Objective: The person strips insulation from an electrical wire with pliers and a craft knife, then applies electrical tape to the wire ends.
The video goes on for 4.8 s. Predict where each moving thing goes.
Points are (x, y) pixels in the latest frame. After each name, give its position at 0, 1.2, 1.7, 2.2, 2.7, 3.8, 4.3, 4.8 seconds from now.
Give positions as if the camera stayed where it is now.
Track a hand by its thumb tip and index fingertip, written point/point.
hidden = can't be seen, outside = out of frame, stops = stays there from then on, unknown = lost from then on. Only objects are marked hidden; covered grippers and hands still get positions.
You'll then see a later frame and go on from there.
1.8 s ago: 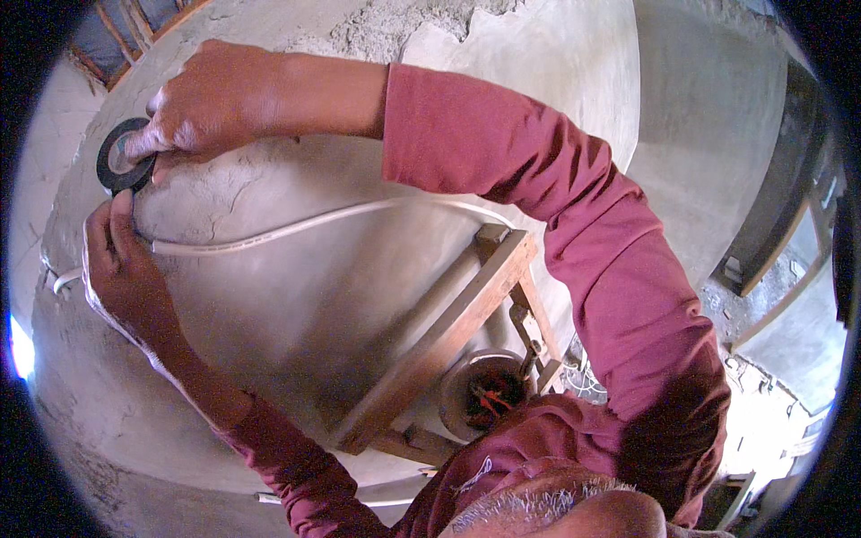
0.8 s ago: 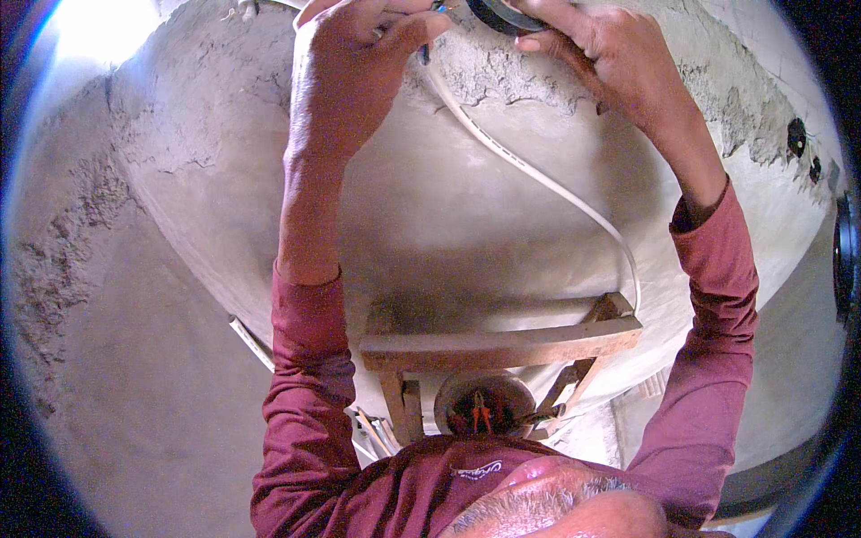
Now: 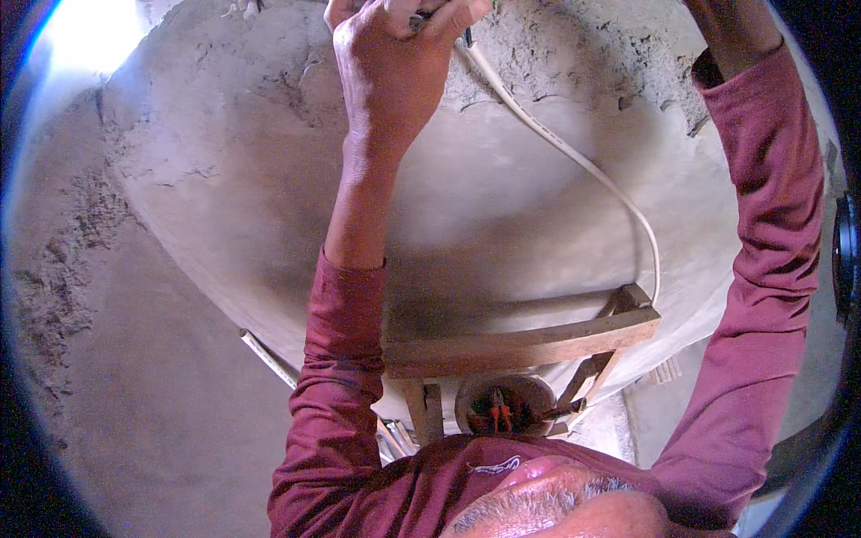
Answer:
black electrical tape roll: hidden (516, 12) (503, 46) (526, 26) (539, 15) hidden hidden hidden
white electrical cable: (581, 160) (573, 175) (550, 169) (533, 153) (535, 160) (563, 177) (572, 194) (579, 207)
left hand: (473, 8)/outside (457, 9)/(454, 3) (447, 19)/(457, 12) (427, 27)/outside (430, 15)/outside (425, 13)/outside unknown
right hand: outside (539, 33)/(548, 8) (456, 3)/(532, 60) outside (580, 31)/(539, 12) unknown

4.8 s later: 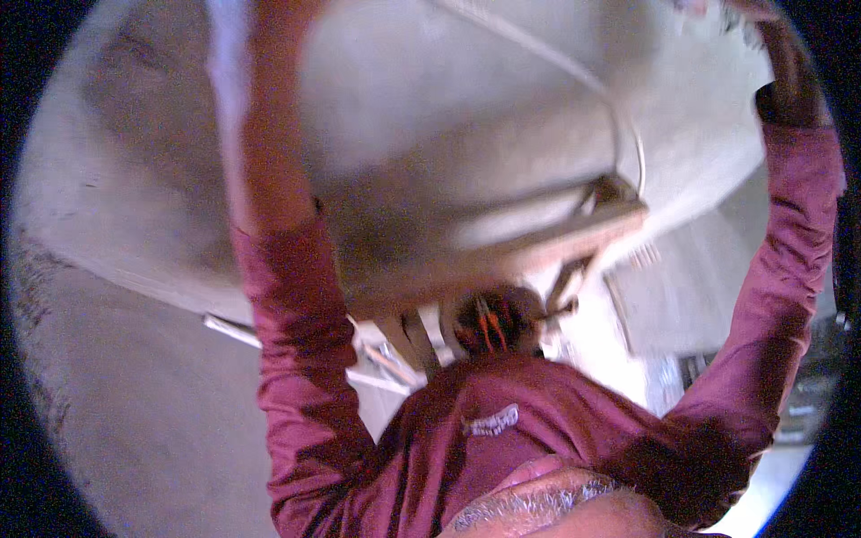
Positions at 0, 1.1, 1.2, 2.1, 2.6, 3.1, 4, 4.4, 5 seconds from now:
black electrical tape roll: hidden hidden hidden (679, 94) outside outside outside hidden hidden
white electrical cable: (562, 62) outside outside (500, 15) outside outside outside outside outside

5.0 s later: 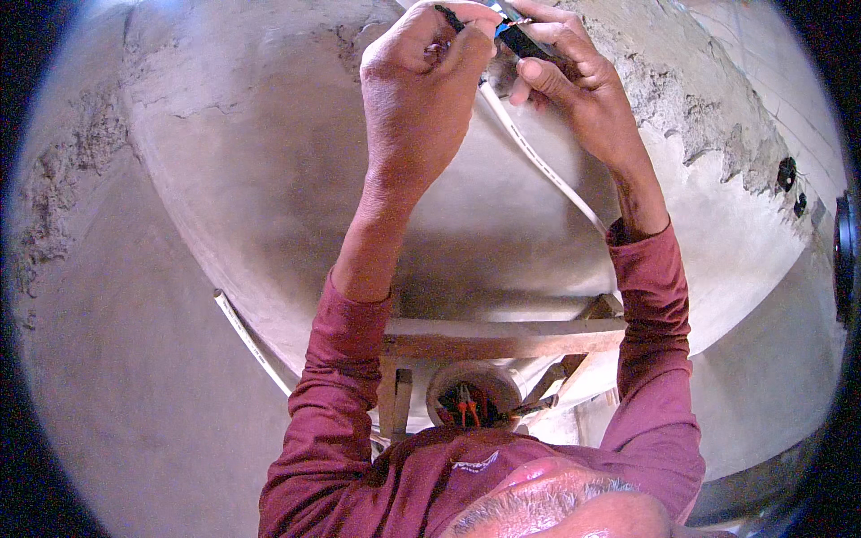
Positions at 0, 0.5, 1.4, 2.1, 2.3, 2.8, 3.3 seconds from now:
black electrical tape roll: (527, 44) (533, 47) (532, 59) (528, 39) (531, 53) (537, 79) hidden
white electrical cable: (549, 172) (559, 175) (565, 182) (577, 183) (572, 183) (573, 192) (575, 177)
left hand: (484, 24)/(484, 22) (495, 30)/(478, 15) (479, 26)/(475, 20) (481, 38)/(476, 37) (486, 38)/(476, 40) (486, 29)/(487, 30) (493, 48)/(478, 38)
right hand: (523, 67)/(514, 41) (533, 74)/(527, 44) (537, 90)/(527, 66) outside/(532, 3) outside (541, 126)/(533, 101) outside

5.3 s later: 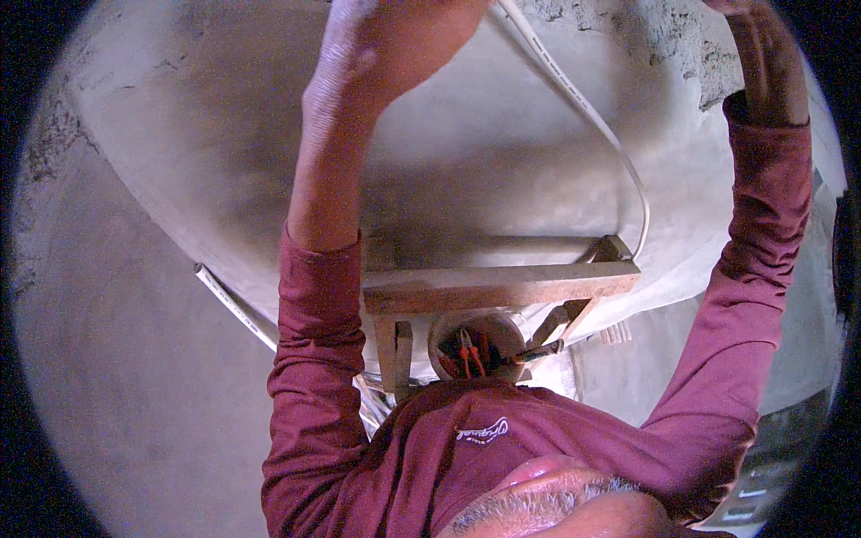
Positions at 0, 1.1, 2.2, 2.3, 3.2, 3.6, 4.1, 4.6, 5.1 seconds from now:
black electrical tape roll: hidden hidden hidden hidden (553, 7) outside outside outside outside
white electrical cable: (592, 116) (584, 133) (589, 140) (591, 141) (583, 138) (588, 137) (585, 138) (601, 136) (583, 130)

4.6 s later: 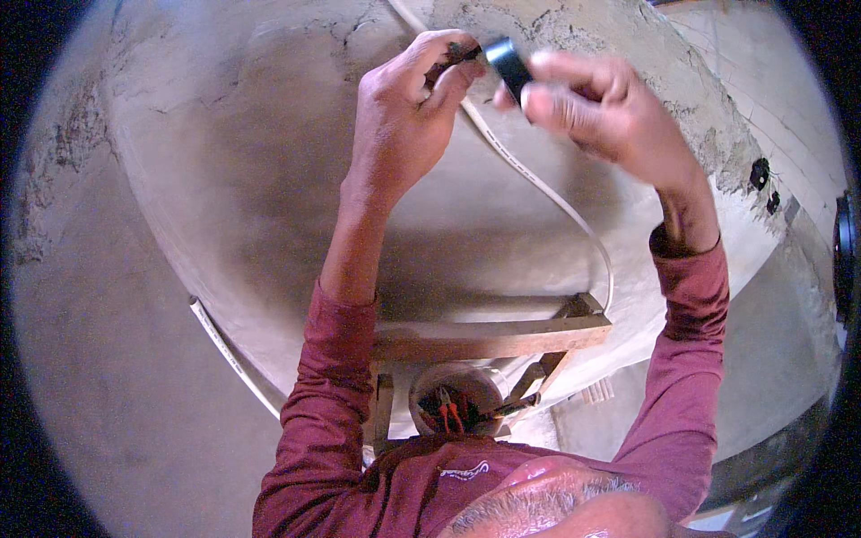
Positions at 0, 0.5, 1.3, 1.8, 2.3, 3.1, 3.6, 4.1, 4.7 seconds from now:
black electrical tape roll: (509, 69) (503, 54) (481, 23) (526, 102) (520, 101) (510, 99) (521, 95) (534, 90) (543, 78)
white electrical cable: (554, 198) (536, 194) (532, 189) (543, 194) (546, 172) (550, 186) (543, 177) (557, 186) (558, 194)
left hand: (474, 68)/(465, 51) (474, 57)/(465, 57) (472, 61)/(459, 62) (481, 51)/(467, 53) (468, 59)/(454, 47) (475, 51)/(471, 47) (443, 55)/(430, 53) (478, 43)/(471, 41) (494, 54)/(476, 42)
right hand: (525, 101)/(515, 100) (517, 68)/(512, 70) (480, 8)/(483, 36) (521, 144)/(538, 113) outside/(501, 13) (510, 141)/(520, 119) (516, 22)/(473, 27) (587, 147)/(506, 90) (587, 99)/(561, 75)

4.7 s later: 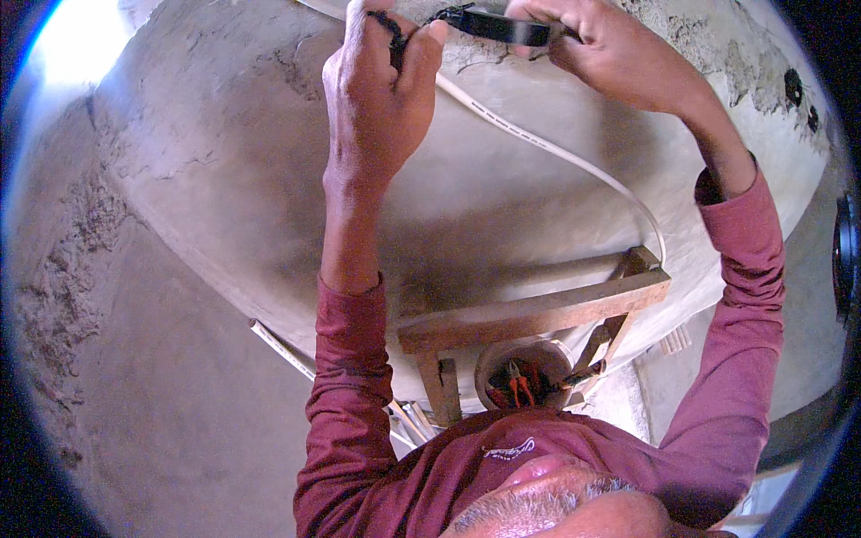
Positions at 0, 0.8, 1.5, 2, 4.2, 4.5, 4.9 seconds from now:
black electrical tape roll: (500, 27) (532, 32) (482, 0) hidden hidden hidden hidden
white electrical cable: (562, 153) (562, 148) (544, 144) outside hidden (539, 143) (553, 169)
left hand: (438, 21)/(418, 15) (429, 23)/(416, 13) outside outside unknown
right hand: (561, 35)/(518, 17) (585, 67)/(497, 43) (470, 40)/outside (453, 15)/(474, 14) (533, 384)/(533, 370) (587, 385)/(571, 378) (635, 306)/(633, 296)

